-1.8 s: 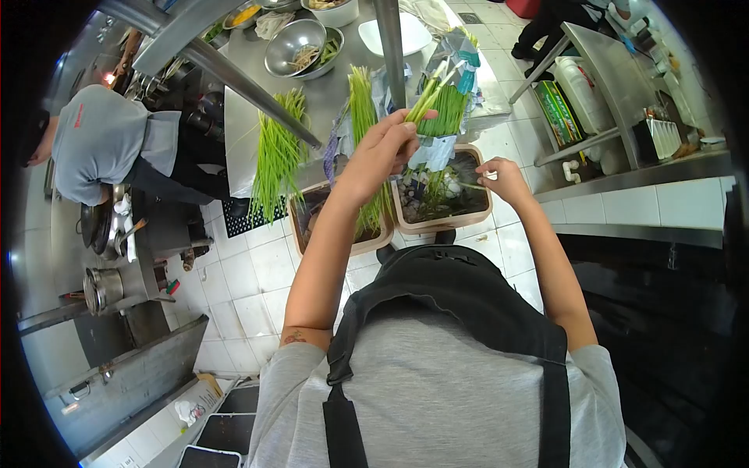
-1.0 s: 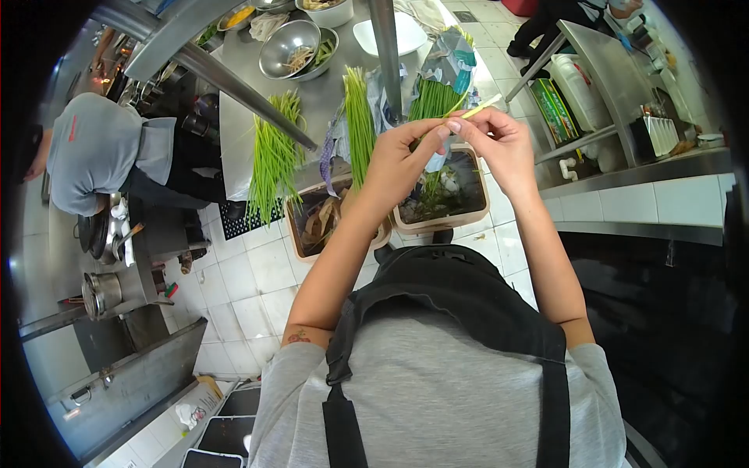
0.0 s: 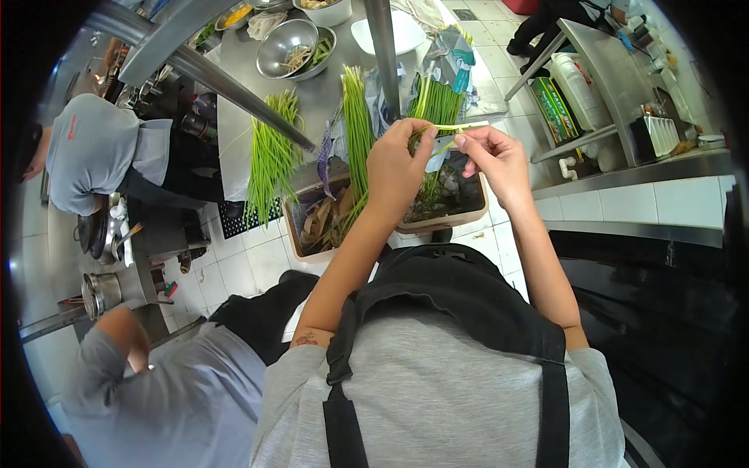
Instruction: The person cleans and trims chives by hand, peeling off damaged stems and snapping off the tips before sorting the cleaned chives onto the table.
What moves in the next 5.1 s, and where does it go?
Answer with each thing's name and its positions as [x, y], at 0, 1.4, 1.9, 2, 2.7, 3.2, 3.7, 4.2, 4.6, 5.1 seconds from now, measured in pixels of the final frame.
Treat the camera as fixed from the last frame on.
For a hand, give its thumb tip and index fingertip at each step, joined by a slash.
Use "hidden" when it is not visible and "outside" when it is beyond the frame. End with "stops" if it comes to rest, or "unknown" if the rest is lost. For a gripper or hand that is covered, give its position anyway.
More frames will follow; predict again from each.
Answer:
small bunch of chives: [419, 122] [422, 130] [424, 136] [422, 131] [417, 104] [425, 94] [476, 83] [481, 84] [474, 76] [474, 80]
thin chive leaf strip: [446, 146] [494, 139] [499, 127] [500, 132] [513, 163] hidden hidden hidden hidden hidden
left hand: [433, 134]/[427, 133] [429, 145]/[435, 128] [446, 151]/[450, 142] [445, 144]/[448, 139] [416, 118]/[430, 116] [430, 61]/[443, 57] [492, 55]/[507, 56] [497, 47]/[516, 48] [484, 36]/[502, 37] [479, 38]/[495, 36]
right hand: [462, 141]/[460, 139] [546, 136]/[541, 128] [525, 140]/[527, 128] [518, 139]/[519, 127] [505, 134]/[498, 133] [490, 144]/[483, 160] [493, 163]/[482, 153] [495, 168]/[484, 160] [468, 203]/[464, 187] [465, 156]/[471, 148]

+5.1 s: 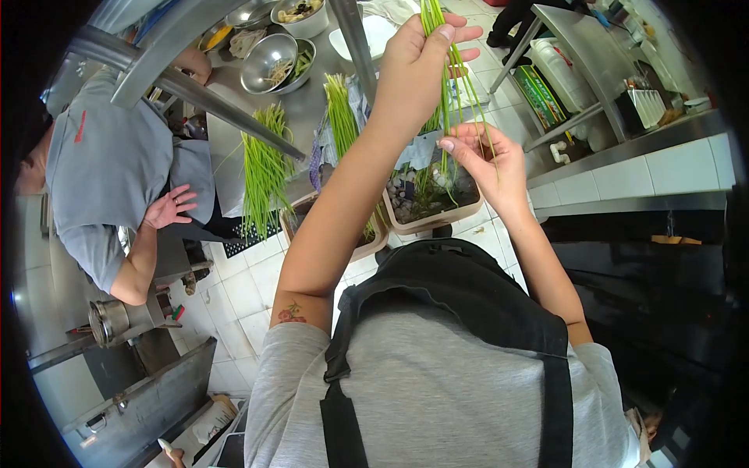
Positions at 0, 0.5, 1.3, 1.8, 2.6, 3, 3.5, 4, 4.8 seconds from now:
small bunch of chives: [446, 68] [436, 72] [410, 67] [412, 66] [386, 84] [372, 79] [399, 82] [421, 81] [428, 86]
left hand: [444, 27]/[460, 24] [434, 35]/[448, 31] [401, 16]/[417, 11] [400, 17]/[414, 12] [365, 23]/[384, 13] [353, 28]/[371, 15] [391, 39]/[407, 30] [421, 42]/[432, 36] [430, 55]/[439, 48]
right hand: [447, 143]/[452, 135] [463, 136]/[450, 140] [450, 150]/[430, 154] [460, 146]/[448, 151] [426, 199]/[411, 195] [440, 170]/[435, 171] [443, 141]/[432, 150] [461, 128]/[443, 141] [463, 114]/[439, 119]

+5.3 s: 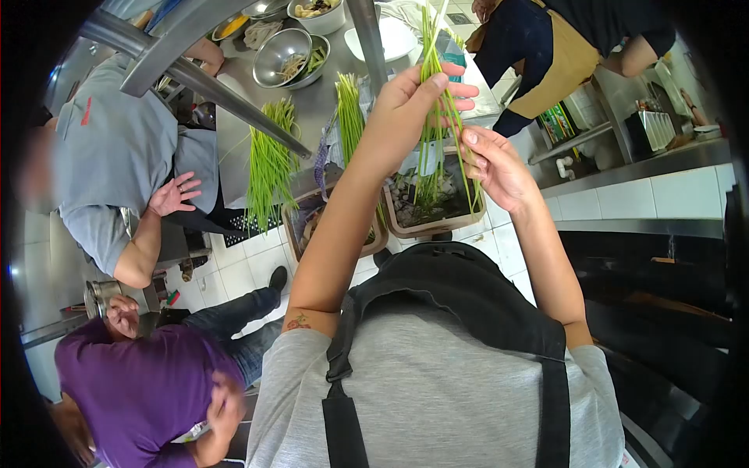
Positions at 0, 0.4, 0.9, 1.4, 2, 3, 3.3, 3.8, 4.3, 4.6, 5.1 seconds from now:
small bunch of chives: [438, 103] [433, 109] [424, 117] [418, 122] [428, 126] [425, 121] [425, 126] [431, 138] [423, 143] [418, 147] [409, 143]
single chive stalk: hidden hidden hidden hidden hidden hidden hidden [503, 116] [525, 113] [529, 122] [528, 123]
left hand: [443, 75]/[460, 72] [437, 83]/[455, 83] [434, 91]/[451, 91] [434, 99]/[450, 96] [456, 108]/[465, 105] [452, 116]/[456, 118] [465, 121]/[465, 118] [468, 145]/[465, 142] [460, 153]/[458, 149] [454, 158]/[452, 153] [436, 148]/[445, 153]
right hand: [469, 134]/[452, 131] [467, 138]/[461, 133] [476, 130]/[475, 129] [507, 136]/[500, 132] [465, 135]/[458, 132] [483, 132]/[480, 133] [477, 148]/[475, 147] [533, 121]/[522, 119] [564, 108]/[555, 107] [572, 113]/[568, 111] [577, 117]/[571, 112]

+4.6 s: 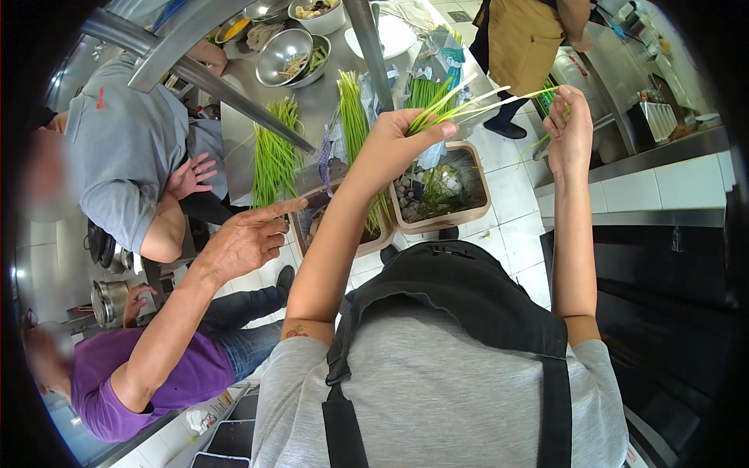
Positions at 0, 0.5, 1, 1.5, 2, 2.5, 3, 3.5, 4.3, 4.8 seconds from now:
small bunch of chives: [417, 124] [408, 120] [375, 112] [416, 101] [432, 76] [442, 90] [437, 102] [450, 89] [427, 96] [417, 99]
left hand: [451, 132]/[450, 130] [434, 123]/[443, 130] [386, 111]/[401, 124] [420, 64]/[440, 67] [431, 36]/[449, 38] [437, 41]/[454, 44] [440, 50]/[454, 52] [444, 44]/[457, 46] [415, 44]/[431, 48] [406, 45]/[422, 47]
right hand: [563, 89]/[559, 88] [569, 94]/[563, 90] [551, 95]/[542, 94] [452, 156]/[455, 156] [494, 143]/[485, 148] [466, 158]/[453, 161] [469, 157]/[453, 159] [471, 168]/[461, 175] [493, 159]/[479, 153] [450, 178]/[446, 177]

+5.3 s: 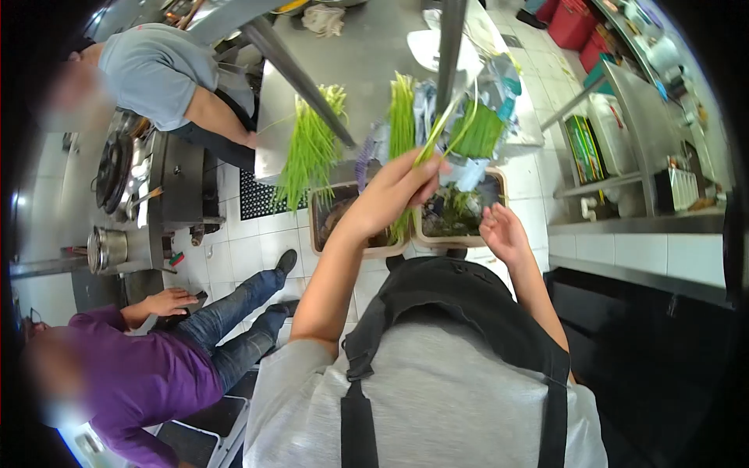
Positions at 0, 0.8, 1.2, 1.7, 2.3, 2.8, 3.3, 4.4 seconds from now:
small bunch of chives: [421, 158] [307, 136] hidden hidden hidden hidden hidden hidden
small bunch of chives: hidden hidden hidden hidden hidden [393, 134] [386, 124] [497, 164]
left hand: [435, 167]/[444, 174] [301, 120]/[287, 123] [320, 114]/[286, 110] [315, 122]/[289, 106] [405, 120]/[387, 113] [403, 110]/[390, 110] [386, 91]/[393, 92] [499, 169]/[516, 180]
right hand: [496, 205]/[494, 205] [488, 211]/[484, 204] [514, 238]/[508, 233] [494, 208]/[490, 210] [502, 192]/[493, 190] [506, 196]/[498, 195] [499, 191]/[491, 190] [544, 130]/[515, 121]

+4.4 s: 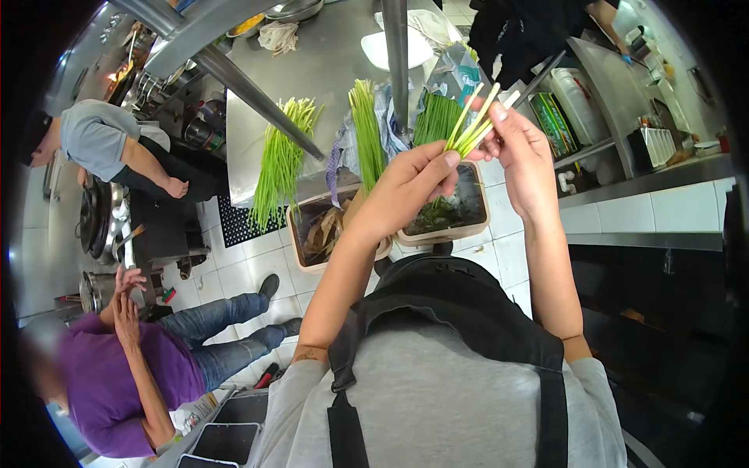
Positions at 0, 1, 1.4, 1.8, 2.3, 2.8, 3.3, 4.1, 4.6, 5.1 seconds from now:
small bunch of chives: [456, 150] [507, 75] [511, 96] [437, 207] [420, 272] [422, 297] [422, 287] [569, 205] [347, 214] [267, 178]
left hand: [458, 154]/[479, 162] [533, 29]/[551, 20] [518, 35]/[543, 30] [444, 223]/[447, 221] [432, 274]/[424, 273] [426, 298]/[422, 296] [426, 288]/[422, 287] [567, 206]/[561, 202] [337, 197]/[350, 178] [241, 142]/[262, 128]
right hand: [498, 107]/[468, 105] [478, 182]/[468, 178] [485, 171]/[476, 170] [498, 239]/[500, 240] [503, 293]/[505, 296] [480, 248]/[478, 247] [481, 236]/[483, 235] [596, 193]/[589, 177] [454, 225]/[432, 223] [450, 213]/[441, 214]

